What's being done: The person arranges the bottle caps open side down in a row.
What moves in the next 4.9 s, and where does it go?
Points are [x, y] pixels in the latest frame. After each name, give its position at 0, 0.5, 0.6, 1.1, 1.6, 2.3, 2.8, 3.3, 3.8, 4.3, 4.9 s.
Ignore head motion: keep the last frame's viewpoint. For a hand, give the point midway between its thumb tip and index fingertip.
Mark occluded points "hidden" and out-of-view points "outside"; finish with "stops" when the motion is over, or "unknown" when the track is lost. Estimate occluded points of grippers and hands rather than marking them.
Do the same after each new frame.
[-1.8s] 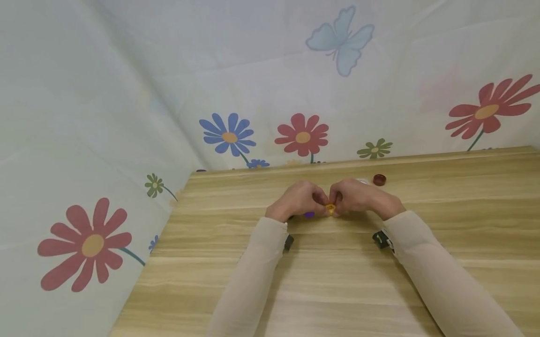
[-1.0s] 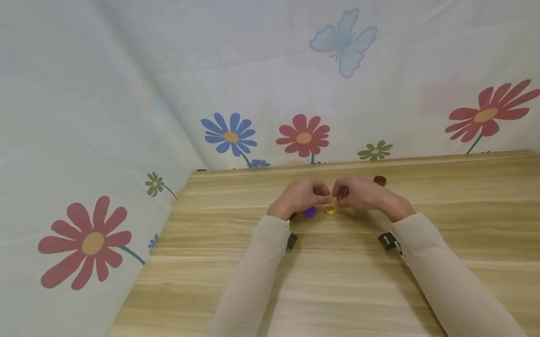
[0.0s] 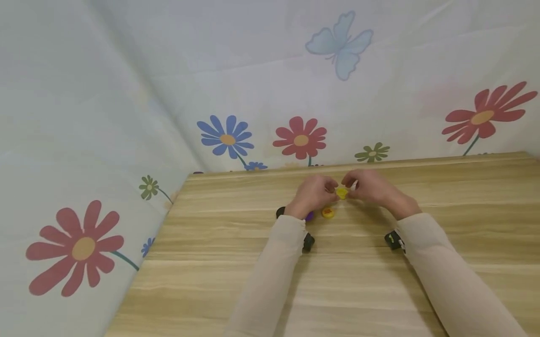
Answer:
yellow bottle cap: [342, 192] [340, 194] [341, 196] [336, 193] [336, 187] [337, 186] [338, 187] [342, 192] [342, 202] [342, 206] [343, 208]
left hand: [331, 191] [329, 192] [329, 193] [327, 192] [326, 188] [328, 185] [329, 187] [333, 194] [333, 203] [334, 207] [334, 208]
right hand: [338, 190] [336, 194] [336, 195] [333, 192] [332, 190] [334, 186] [335, 185] [337, 193] [338, 203] [339, 206] [340, 209]

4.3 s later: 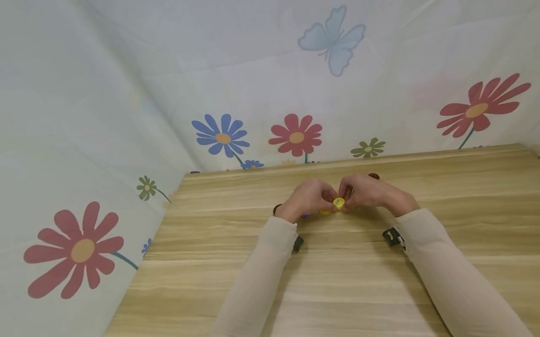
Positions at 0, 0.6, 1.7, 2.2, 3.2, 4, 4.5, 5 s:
left hand: [330, 203] [331, 205] [331, 204] [330, 204] [330, 200] [341, 181] [342, 184] [341, 185]
right hand: [335, 203] [336, 205] [335, 205] [334, 206] [339, 197] [352, 181] [350, 183] [349, 186]

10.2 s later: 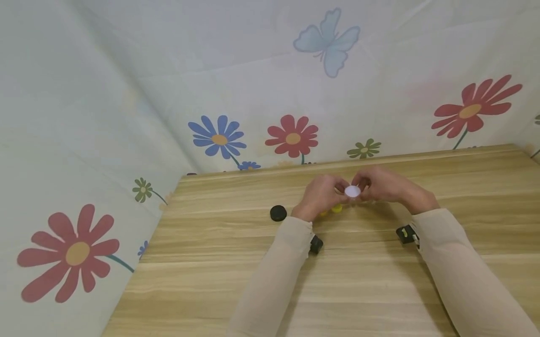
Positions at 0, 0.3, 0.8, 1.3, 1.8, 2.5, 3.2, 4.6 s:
white bottle cap: [353, 191] [353, 194] [355, 197] [355, 199] stops
left hand: [343, 193] [344, 195] [345, 198] [344, 200] [346, 200] [346, 202] [347, 199] [356, 176]
right hand: [347, 194] [348, 197] [350, 199] [350, 201] [350, 202] [351, 202] [352, 200] [365, 175]

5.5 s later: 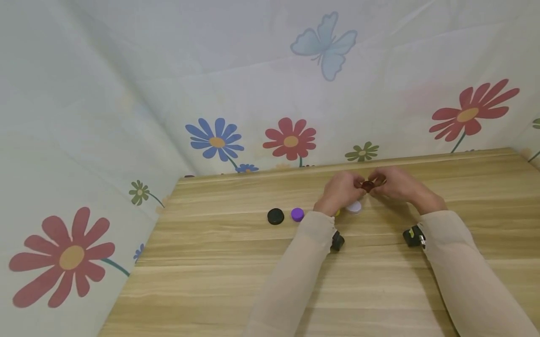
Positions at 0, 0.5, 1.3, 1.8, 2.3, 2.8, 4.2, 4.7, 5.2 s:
dark red bottle cap: [367, 185] [367, 186] [366, 184] [367, 183] [368, 183] [370, 187] [373, 201] stops
left hand: [357, 186] [358, 187] [357, 185] [357, 184] [359, 182] [360, 186] [363, 202] stops
right hand: [362, 186] [362, 186] [361, 185] [363, 183] [362, 181] [364, 187] [368, 202] stops

